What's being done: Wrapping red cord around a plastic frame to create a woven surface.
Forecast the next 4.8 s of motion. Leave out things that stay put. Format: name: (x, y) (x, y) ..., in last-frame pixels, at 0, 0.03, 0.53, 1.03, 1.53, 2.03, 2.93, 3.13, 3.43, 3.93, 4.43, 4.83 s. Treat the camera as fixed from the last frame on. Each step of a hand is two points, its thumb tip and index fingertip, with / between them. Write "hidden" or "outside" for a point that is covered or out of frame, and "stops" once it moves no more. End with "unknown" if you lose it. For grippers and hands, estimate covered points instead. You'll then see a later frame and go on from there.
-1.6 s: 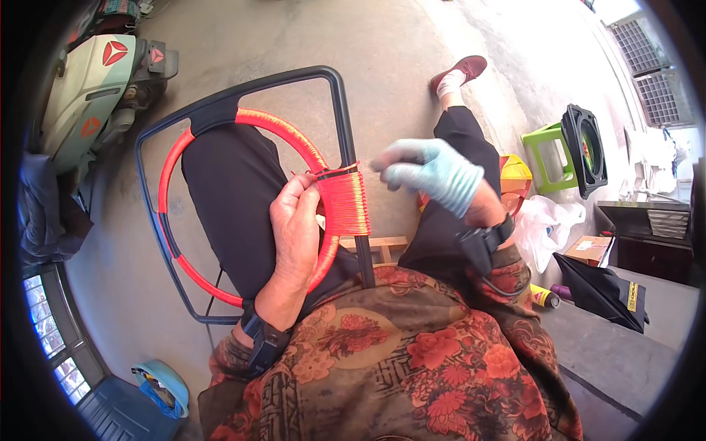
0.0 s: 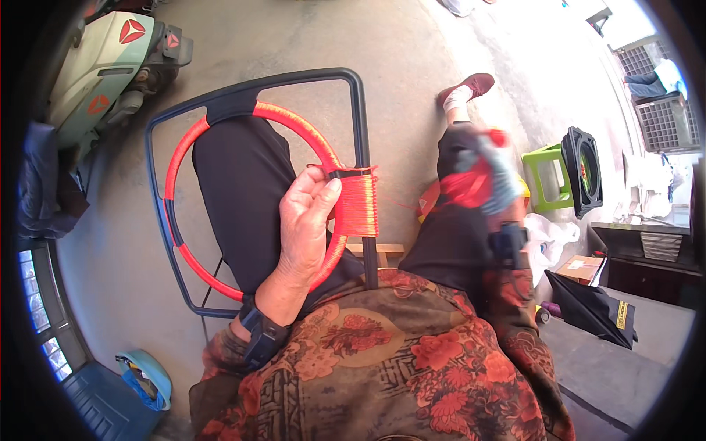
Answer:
bundle of red cord: (472, 176) (457, 179) (483, 173) (408, 193) (439, 175) (382, 192) (466, 177) (545, 165) (434, 181) (485, 159) (407, 194) (419, 177)
left hand: (337, 180)/(343, 172) (337, 180)/(344, 172) (333, 180)/(337, 181) (336, 180)/(336, 174) (335, 178)/(336, 180) (332, 185)/(336, 177) (322, 173)/(330, 171) (323, 172)/(330, 168) (323, 174)/(328, 169) (321, 173)/(328, 168) (325, 172)/(331, 174) (357, 185)/(359, 170)
right hand: (498, 138)/(488, 136) (468, 139)/(455, 136) (479, 144)/(473, 141) (387, 169)/(384, 187) (417, 164)/(416, 159) (357, 195)/(359, 156) (475, 163)/(480, 157) (537, 145)/(539, 144) (433, 144)/(409, 146) (497, 125)/(491, 135) (395, 161)/(389, 177) (433, 126)/(428, 150)

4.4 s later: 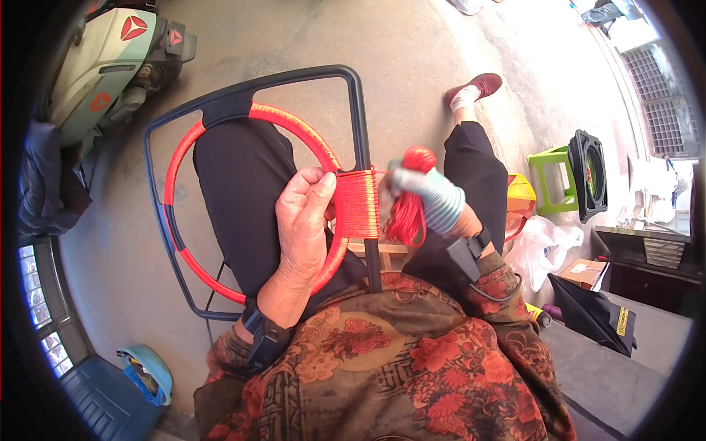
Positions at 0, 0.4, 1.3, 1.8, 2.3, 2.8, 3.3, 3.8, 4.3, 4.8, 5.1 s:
bundle of red cord: (410, 198) (423, 181) (415, 203) (415, 202) (407, 207) (410, 203) (459, 184) (441, 150) (326, 140) (307, 157) (475, 146)
left hand: (327, 176)/(333, 178) (359, 190)/(361, 174) (356, 203)/(346, 198) (343, 188)/(344, 185) (347, 194)/(345, 196) (355, 189)/(348, 195) (352, 191)/(355, 200) (371, 188)/(383, 195) (312, 173)/(345, 163) (335, 186)/(354, 174) (330, 183)/(337, 171)
right hand: (398, 165)/(392, 181) (438, 129)/(433, 153) (386, 183)/(394, 194) (384, 183)/(395, 197) (380, 188)/(386, 199) (385, 182)/(393, 192) (449, 155)/(445, 155) (437, 149)/(450, 134) (402, 166)/(398, 139) (359, 183)/(358, 164) (521, 153)/(509, 134)

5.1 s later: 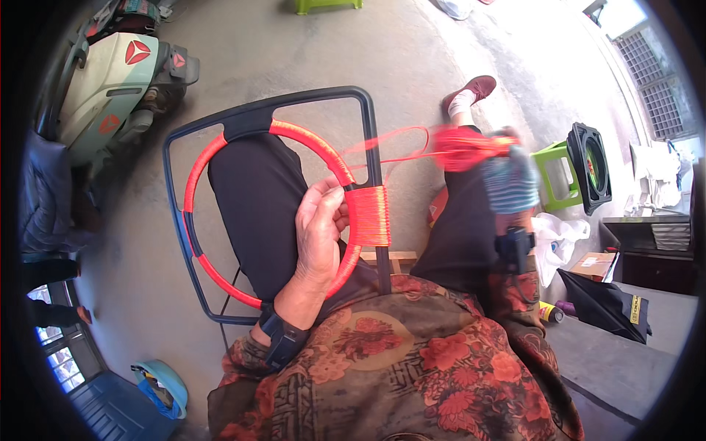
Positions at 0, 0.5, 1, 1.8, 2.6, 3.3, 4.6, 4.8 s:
bundle of red cord: (471, 148) (430, 192) (435, 205) (467, 193) (330, 185) (457, 186) (413, 186) (417, 192)
left hand: (336, 191)/(342, 180) (347, 193)/(344, 177) (347, 193)/(341, 186) (346, 188)/(353, 191) (323, 190)/(320, 179) (343, 188)/(347, 185) (357, 188)/(365, 183) (369, 200)/(374, 185)
right hand: (515, 150)/(502, 133) (437, 155)/(416, 151) (432, 169)/(424, 177) (483, 164)/(470, 147) (445, 137)/(440, 114) (470, 163)/(471, 157) (427, 133)/(421, 154) (422, 149)/(426, 169)

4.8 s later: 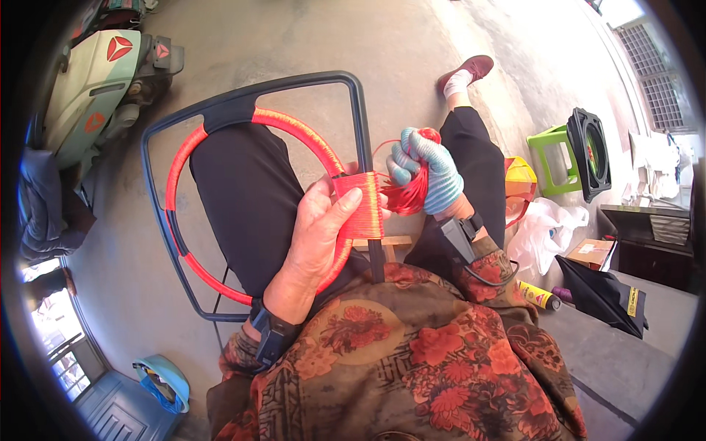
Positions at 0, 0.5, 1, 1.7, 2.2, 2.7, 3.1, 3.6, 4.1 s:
bundle of red cord: (411, 180) (391, 129) (300, 159) (306, 170) (430, 146) (420, 169) (381, 131) (385, 150) (413, 172)
left hand: (359, 191)/(364, 173) (292, 174)/(322, 153) (318, 181)/(323, 162) (323, 175)/(326, 156) (329, 179)/(329, 155) (327, 178)/(328, 166) (326, 176)/(329, 171) (334, 182)/(328, 175) (334, 175)/(325, 167)
right hand: (416, 134)/(420, 155) (403, 144)/(388, 118) (385, 146)/(375, 148) (354, 174)/(348, 151) (476, 119)/(442, 112) (406, 119)/(402, 121) (346, 126)/(363, 124) (353, 146)/(361, 148) (386, 129)/(376, 125)

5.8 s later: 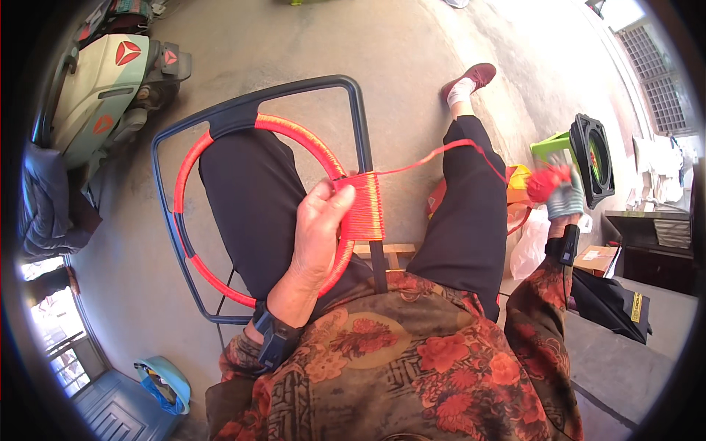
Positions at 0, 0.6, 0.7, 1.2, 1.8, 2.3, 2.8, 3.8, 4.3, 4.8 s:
black plastic frame with red-wrapped ring: (265, 209) (264, 208) (264, 212) (250, 215) (258, 213) stops
bundle of red cord: (546, 182) (342, 196) (340, 197) (317, 191) (471, 147) (406, 193) (392, 172) (389, 165) (375, 164) (397, 157)
left hand: (347, 188)/(357, 177) (342, 194)/(342, 184) (347, 193)/(345, 183) (329, 210)/(317, 191) (325, 190)/(326, 177) (322, 187)/(323, 180) (326, 190)/(322, 184) (328, 186)/(328, 186) (320, 185)/(321, 180) (327, 184)/(339, 176)
right hand: (573, 166)/(561, 157) (352, 201)/(339, 160) (356, 199)/(342, 156) (342, 202)/(327, 160) (478, 132)/(474, 133) (396, 159)/(373, 164) (380, 130)/(374, 143) (372, 129)/(368, 139) (345, 147)/(352, 152) (400, 112)/(392, 124)

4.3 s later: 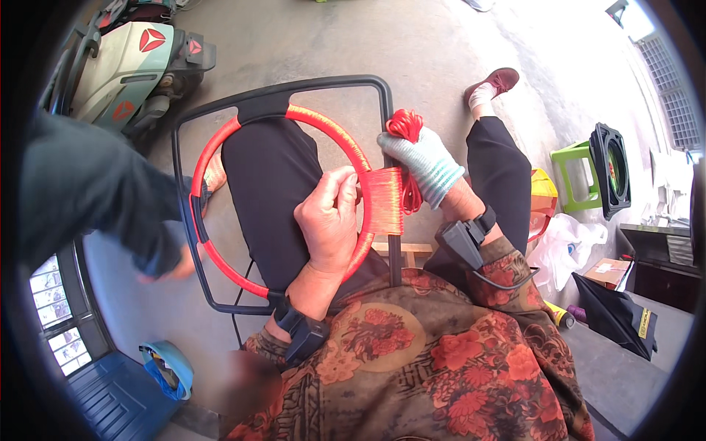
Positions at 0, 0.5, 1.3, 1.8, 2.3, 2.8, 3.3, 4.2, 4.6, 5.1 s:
bundle of red cord: (407, 160) (430, 155) (480, 160) (347, 132) (322, 158) (499, 159) (466, 187) (407, 154) (402, 153) (398, 155)
left hand: (352, 175)/(353, 171) (360, 175)/(371, 169) (364, 173)/(384, 179) (341, 169)/(352, 156) (357, 178)/(358, 166) (357, 177)/(357, 165) (355, 176)/(357, 171) (360, 183)/(356, 180) (355, 185)/(352, 179) (351, 182)/(350, 184)
right hand: (380, 141)/(385, 146) (435, 111)/(427, 122) (465, 128)/(461, 133) (418, 147)/(418, 137) (391, 173)/(385, 163) (524, 122)/(499, 113) (450, 165)/(452, 170) (377, 130)/(383, 134) (380, 135)/(383, 130) (376, 134)/(380, 135)

